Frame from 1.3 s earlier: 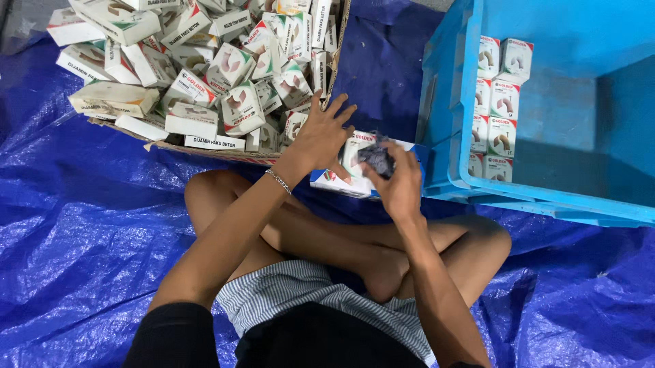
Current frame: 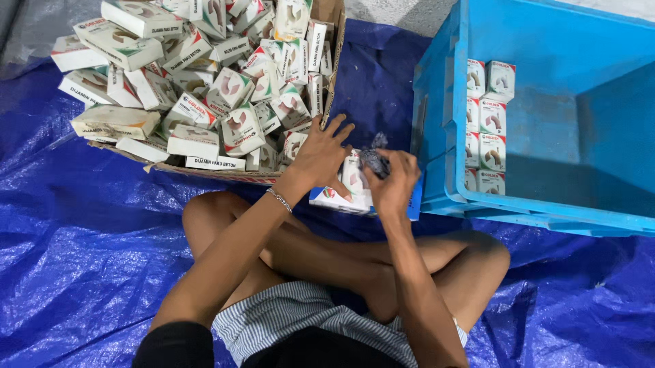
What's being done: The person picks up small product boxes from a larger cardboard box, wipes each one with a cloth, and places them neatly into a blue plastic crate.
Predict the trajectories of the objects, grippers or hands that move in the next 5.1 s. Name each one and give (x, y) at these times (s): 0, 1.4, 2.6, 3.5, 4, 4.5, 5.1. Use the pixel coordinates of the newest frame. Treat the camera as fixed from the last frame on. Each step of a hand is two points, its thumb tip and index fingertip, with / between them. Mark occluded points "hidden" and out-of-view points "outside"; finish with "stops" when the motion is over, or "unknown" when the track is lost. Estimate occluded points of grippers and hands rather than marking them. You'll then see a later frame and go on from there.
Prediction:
dark blue-gray cloth: (375, 159) (356, 173) (359, 176) (385, 172) (375, 184) (360, 182) (358, 178)
right hand: (366, 170)/(377, 155) (348, 185)/(361, 170) (350, 182)/(365, 173) (375, 177)/(390, 173) (364, 197)/(381, 185) (347, 190)/(364, 180) (346, 185)/(360, 177)

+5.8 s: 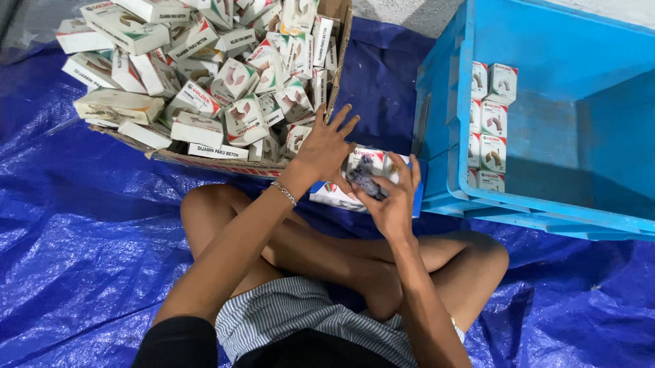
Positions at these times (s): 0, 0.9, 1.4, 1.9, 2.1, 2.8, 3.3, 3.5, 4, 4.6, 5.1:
dark blue-gray cloth: (365, 179) (379, 166) (376, 174) (368, 177) (393, 166) (391, 190) (395, 167) (391, 191) (391, 151) (401, 170) (395, 191)
left hand: (353, 195)/(352, 148) (357, 197)/(354, 147) (357, 198)/(355, 147) (356, 196)/(355, 147) (355, 199)/(355, 148) (356, 197)/(354, 148) (356, 197)/(353, 147) (354, 196)/(354, 147) (347, 186)/(362, 144) (369, 199)/(356, 162) (357, 197)/(353, 160)
right hand: (354, 184)/(367, 177) (375, 172)/(386, 163) (369, 180)/(379, 172) (361, 191)/(373, 179) (385, 167)/(396, 169) (392, 189)/(395, 200) (392, 168)/(397, 170) (390, 193)/(395, 192) (390, 152)/(397, 152) (408, 170)/(410, 154) (382, 190)/(389, 182)

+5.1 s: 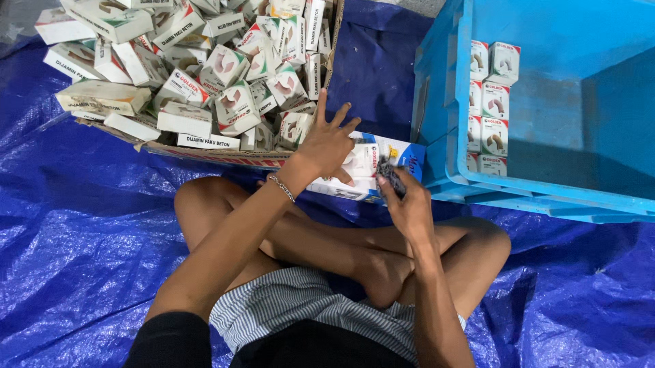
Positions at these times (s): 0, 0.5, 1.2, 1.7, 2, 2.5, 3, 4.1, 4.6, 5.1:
dark blue-gray cloth: (391, 178) (389, 164) (380, 143) (394, 177) (399, 167) (389, 179) (394, 152) (397, 158) (388, 182) (390, 169)
left hand: (353, 185)/(348, 148) (354, 184)/(351, 144) (349, 188)/(353, 145) (366, 151)/(355, 136) (348, 188)/(362, 134) (349, 186)/(362, 136) (349, 187)/(363, 137) (342, 179)/(363, 135) (348, 172)/(359, 135) (348, 175)/(360, 135)
right hand: (378, 177)/(385, 169) (379, 166)/(388, 155) (370, 144)/(379, 131) (385, 178)/(396, 159) (382, 164)/(392, 161) (378, 172)/(382, 177) (389, 143)/(390, 155) (387, 155)/(391, 152) (378, 174)/(379, 169) (378, 161)/(386, 168)

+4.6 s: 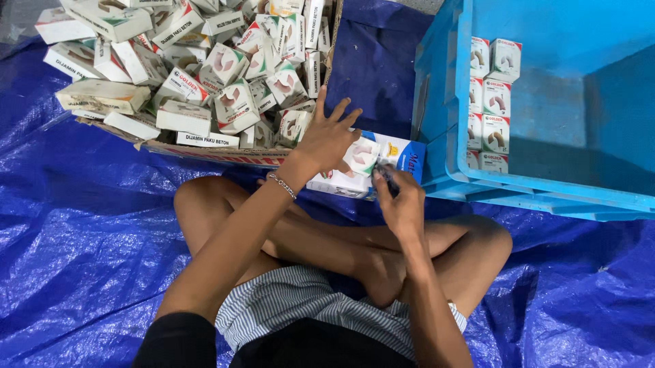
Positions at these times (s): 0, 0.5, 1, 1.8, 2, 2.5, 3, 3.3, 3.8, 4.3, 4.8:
dark blue-gray cloth: (388, 179) (390, 167) (395, 144) (393, 184) (391, 171) (390, 180) (391, 145) (393, 171) (391, 167) (404, 151) (411, 136)
left hand: (347, 170)/(358, 133) (348, 173)/(360, 133) (347, 172)/(360, 134) (360, 185)/(356, 141) (356, 191)/(356, 138) (354, 189)/(358, 138) (352, 187)/(358, 139) (354, 188)/(359, 139) (361, 186)/(350, 149) (366, 182)/(358, 117) (358, 185)/(359, 111)
right hand: (377, 171)/(379, 167) (377, 159)/(386, 165) (385, 139)/(388, 139) (382, 183)/(388, 172) (381, 168)/(384, 158) (376, 178)/(377, 172) (381, 143)/(385, 136) (379, 166)/(384, 158) (369, 186)/(373, 154) (389, 144)/(394, 134) (399, 134)/(428, 113)

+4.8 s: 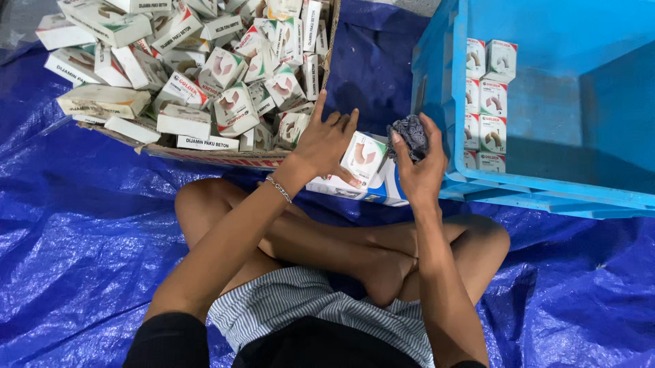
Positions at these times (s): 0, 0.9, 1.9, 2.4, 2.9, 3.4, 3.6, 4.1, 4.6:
dark blue-gray cloth: (408, 137) (374, 139) (380, 163) (372, 172) (366, 171) (365, 163) (383, 171) (376, 176) (367, 174)
small white Golden product box: (362, 157) (357, 167) (362, 171) (362, 166) (361, 164) (357, 164) (364, 165) stops
left hand: (356, 186)/(356, 112) (348, 186)/(353, 131) (350, 189)/(363, 139) (353, 189)/(358, 135) stops
right hand: (396, 135)/(425, 114) (359, 148)/(372, 123) (370, 169)/(373, 149) (357, 185)/(366, 164) (351, 183)/(364, 162) (354, 171)/(367, 151) (369, 187)/(382, 167) (364, 190)/(377, 167) (352, 189)/(367, 163)

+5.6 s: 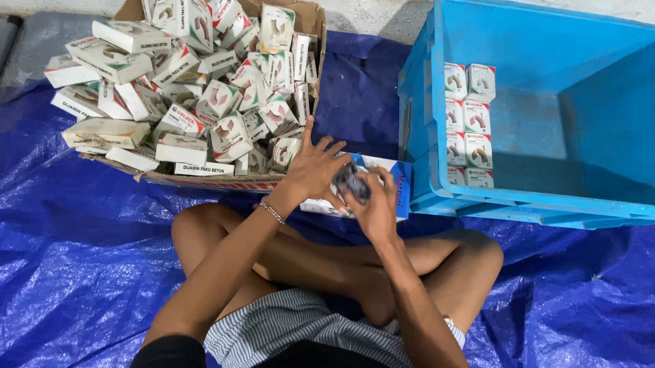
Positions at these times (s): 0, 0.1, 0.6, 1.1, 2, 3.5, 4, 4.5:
dark blue-gray cloth: (351, 183) (360, 195) (356, 190) (350, 186) (367, 171) (369, 195) (362, 199) (351, 194)
right hand: (343, 190)/(357, 174) (347, 207)/(362, 186) (345, 197)/(361, 185) (340, 195)/(355, 182) (358, 180)/(373, 167) (359, 206)/(371, 190) (356, 207)/(364, 193) (343, 204)/(355, 192)

